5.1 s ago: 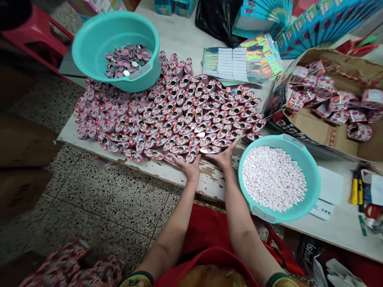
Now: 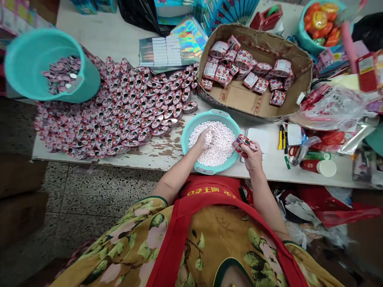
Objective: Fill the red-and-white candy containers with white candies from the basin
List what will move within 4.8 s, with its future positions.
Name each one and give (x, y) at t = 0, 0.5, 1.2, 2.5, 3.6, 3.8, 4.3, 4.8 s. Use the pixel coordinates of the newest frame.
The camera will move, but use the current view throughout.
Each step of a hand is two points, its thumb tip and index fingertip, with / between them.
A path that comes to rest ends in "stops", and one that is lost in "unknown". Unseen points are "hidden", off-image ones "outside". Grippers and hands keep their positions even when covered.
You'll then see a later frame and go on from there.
red-and-white candy container: (244, 145) (220, 141) (220, 136) (229, 138) (267, 141) (268, 138) stops
red-and-white candy container: (277, 97) (277, 97) (277, 97) (277, 97) (277, 97) (277, 97) (278, 85) (282, 92)
right hand: (242, 145)/(248, 141) (218, 147)/(218, 138) (217, 141)/(218, 134) (225, 140)/(227, 133) (265, 140)/(269, 137) (268, 137)/(272, 136) (268, 88)/(273, 93) (280, 95)/(287, 85)

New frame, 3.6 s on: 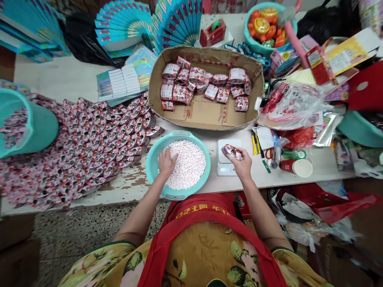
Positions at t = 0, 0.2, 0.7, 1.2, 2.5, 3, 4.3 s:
red-and-white candy container: (242, 104) (242, 104) (237, 92) (236, 101) (183, 163) (184, 161) (225, 169)
left hand: (178, 152)/(174, 150) (185, 153)/(177, 147) (193, 160)/(192, 161) (168, 152)/(175, 154) (167, 145)/(172, 156) (171, 144)/(175, 152) (184, 161)/(185, 161)
right hand: (226, 154)/(232, 149) (232, 148)/(238, 145) (228, 96)/(235, 99) (234, 105)/(237, 94) (177, 168)/(180, 161) (177, 166)/(181, 158) (220, 173)/(225, 165)

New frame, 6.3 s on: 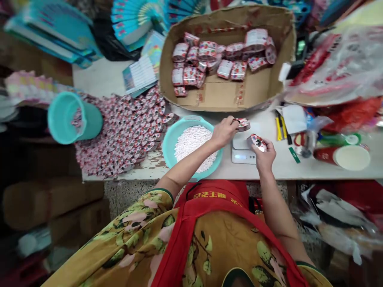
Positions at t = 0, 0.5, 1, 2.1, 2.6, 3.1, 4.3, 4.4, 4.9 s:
red-and-white candy container: (241, 124) (152, 152) stops
red-and-white candy container: (258, 143) (246, 134) (246, 134) (246, 134) (246, 134) (246, 134) (246, 134) (246, 134) (244, 132)
left hand: (236, 128)/(236, 126) (154, 158)/(154, 157) (189, 154)/(191, 153) (206, 148)/(204, 149) (205, 120)/(205, 133) (248, 108)/(247, 124) (238, 109)/(239, 123) (235, 110)/(234, 124) (245, 123)/(240, 128)
right hand: (251, 145)/(259, 139) (251, 140)/(264, 134) (251, 163)/(257, 163) (250, 160)/(255, 158) (260, 162)/(263, 161) (271, 165)/(272, 165) (253, 142)/(260, 135) (259, 143)/(265, 137) (245, 132)/(243, 129)

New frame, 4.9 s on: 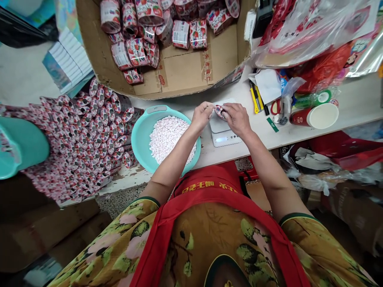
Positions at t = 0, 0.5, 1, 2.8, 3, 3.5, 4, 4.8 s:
red-and-white candy container: (220, 112) (224, 113) (226, 115) (130, 156) (124, 159) (128, 165) stops
red-and-white candy container: (198, 34) (198, 34) (198, 34) (180, 54) (184, 93) (190, 127) (189, 135) (169, 143)
left hand: (217, 101)/(214, 109) (216, 112)/(218, 111) (221, 115)/(228, 113) (137, 161)/(141, 159) (132, 164)/(135, 161) (172, 135)/(169, 137) (165, 135)/(168, 142) (137, 132)/(148, 141)
right hand: (221, 112)/(219, 109) (242, 119)/(242, 114) (244, 121)/(243, 117) (157, 53)/(167, 61) (164, 97)/(169, 91) (180, 136)/(187, 123) (179, 143)/(184, 130) (165, 152)/(164, 142)

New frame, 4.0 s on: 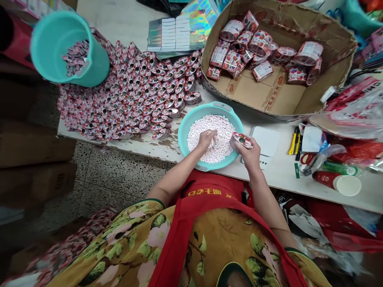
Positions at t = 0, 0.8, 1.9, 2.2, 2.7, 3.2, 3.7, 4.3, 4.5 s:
red-and-white candy container: (241, 141) (218, 138) (220, 135) (219, 134) (219, 135) (218, 135) (221, 133) (223, 137) (228, 137)
left hand: (218, 130)/(214, 136) (217, 116)/(213, 126) (216, 109)/(215, 122) (215, 110)/(214, 122) (217, 108)/(213, 121) (217, 109)/(214, 122) (206, 101)/(212, 111) (214, 107)/(216, 119) (206, 106)/(206, 115)
right hand: (234, 143)/(240, 135) (213, 143)/(215, 135) (214, 139)/(217, 132) (213, 139)/(215, 132) (212, 137)/(214, 129) (211, 137)/(214, 128) (215, 136)/(219, 126) (215, 139)/(218, 129) (225, 142)/(229, 131)

